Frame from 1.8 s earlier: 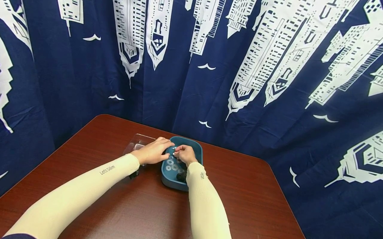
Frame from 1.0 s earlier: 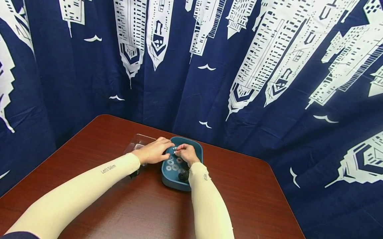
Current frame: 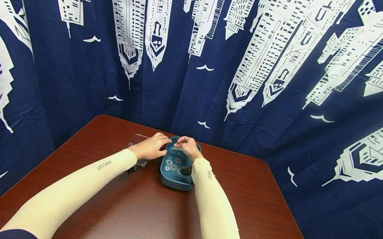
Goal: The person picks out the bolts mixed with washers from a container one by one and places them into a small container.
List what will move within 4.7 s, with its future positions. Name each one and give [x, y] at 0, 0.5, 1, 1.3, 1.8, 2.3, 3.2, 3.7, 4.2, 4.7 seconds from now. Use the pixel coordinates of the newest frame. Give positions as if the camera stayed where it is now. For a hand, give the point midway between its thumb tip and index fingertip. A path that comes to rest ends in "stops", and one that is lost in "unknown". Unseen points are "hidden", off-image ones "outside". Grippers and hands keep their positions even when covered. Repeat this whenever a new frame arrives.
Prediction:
small silver bolt: [175, 145] [172, 140] [167, 137] [164, 138] [159, 138] [155, 137] [149, 138] [149, 140] [141, 155] [141, 155]
left hand: [173, 147] [168, 144] [159, 141] [153, 139] [143, 138] [137, 139] [136, 143] stops
right hand: [182, 144] [178, 140] [172, 138] [169, 138] [165, 138] [160, 137] [154, 139] [154, 140] [153, 140] [157, 139]

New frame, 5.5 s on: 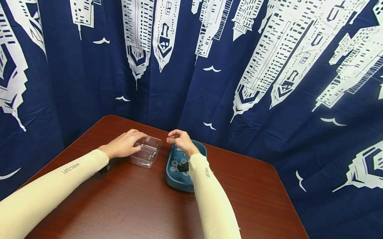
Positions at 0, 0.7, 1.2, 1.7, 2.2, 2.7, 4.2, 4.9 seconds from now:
left hand: [148, 141] [160, 141] [168, 143] [176, 145] [178, 148] [180, 149] stops
right hand: [172, 139] [180, 140] [184, 143] [188, 146] [189, 148] [190, 151] stops

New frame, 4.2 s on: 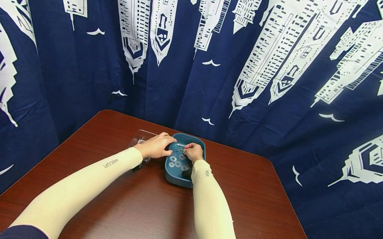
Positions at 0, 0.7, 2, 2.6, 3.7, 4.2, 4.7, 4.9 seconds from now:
small silver bolt: [183, 150] [183, 150] [181, 139] [178, 137] [163, 135] [158, 135] [155, 135] [154, 134]
left hand: [179, 147] [179, 147] [174, 142] [167, 140] [148, 136] [143, 137] [140, 138] [140, 138]
right hand: [188, 150] [188, 149] [186, 139] [182, 138] [168, 135] [164, 135] [160, 135] [159, 135]

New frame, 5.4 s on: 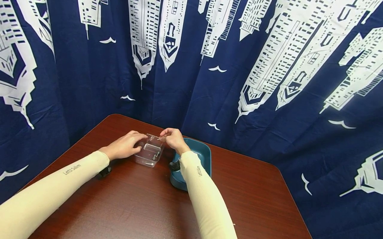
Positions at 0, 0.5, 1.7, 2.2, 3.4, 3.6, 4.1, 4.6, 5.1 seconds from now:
left hand: [148, 142] [148, 142] [150, 142] [156, 141] [176, 144] [179, 145] [185, 148] stops
right hand: [165, 139] [163, 139] [177, 139] [184, 141] [193, 145] [194, 146] [195, 148] [195, 149] [194, 151]

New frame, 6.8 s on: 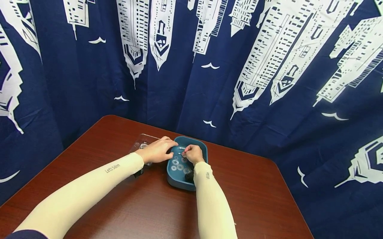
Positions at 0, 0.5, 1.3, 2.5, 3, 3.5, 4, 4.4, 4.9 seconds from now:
small silver bolt: [181, 153] [180, 154] [181, 149] [178, 141] [175, 139] [171, 139] [167, 137] [163, 137] [158, 138]
left hand: [180, 149] [180, 149] [180, 150] [169, 143] [159, 142] [150, 141] [145, 141] stops
right hand: [188, 154] [187, 154] [187, 148] [185, 140] [183, 139] [178, 138] [174, 137] [171, 136] [166, 137]

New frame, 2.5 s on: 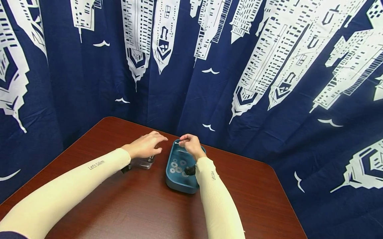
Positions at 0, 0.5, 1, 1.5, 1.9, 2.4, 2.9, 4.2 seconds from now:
small silver bolt: [178, 143] [175, 142] [171, 141] [167, 139] [163, 139] [158, 139] [152, 140] [150, 156]
left hand: [169, 145] [159, 143] [151, 142] [145, 142] [143, 145] [143, 145] [143, 145] [147, 144]
right hand: [185, 142] [182, 142] [178, 141] [174, 139] [171, 138] [166, 139] [159, 139] [171, 139]

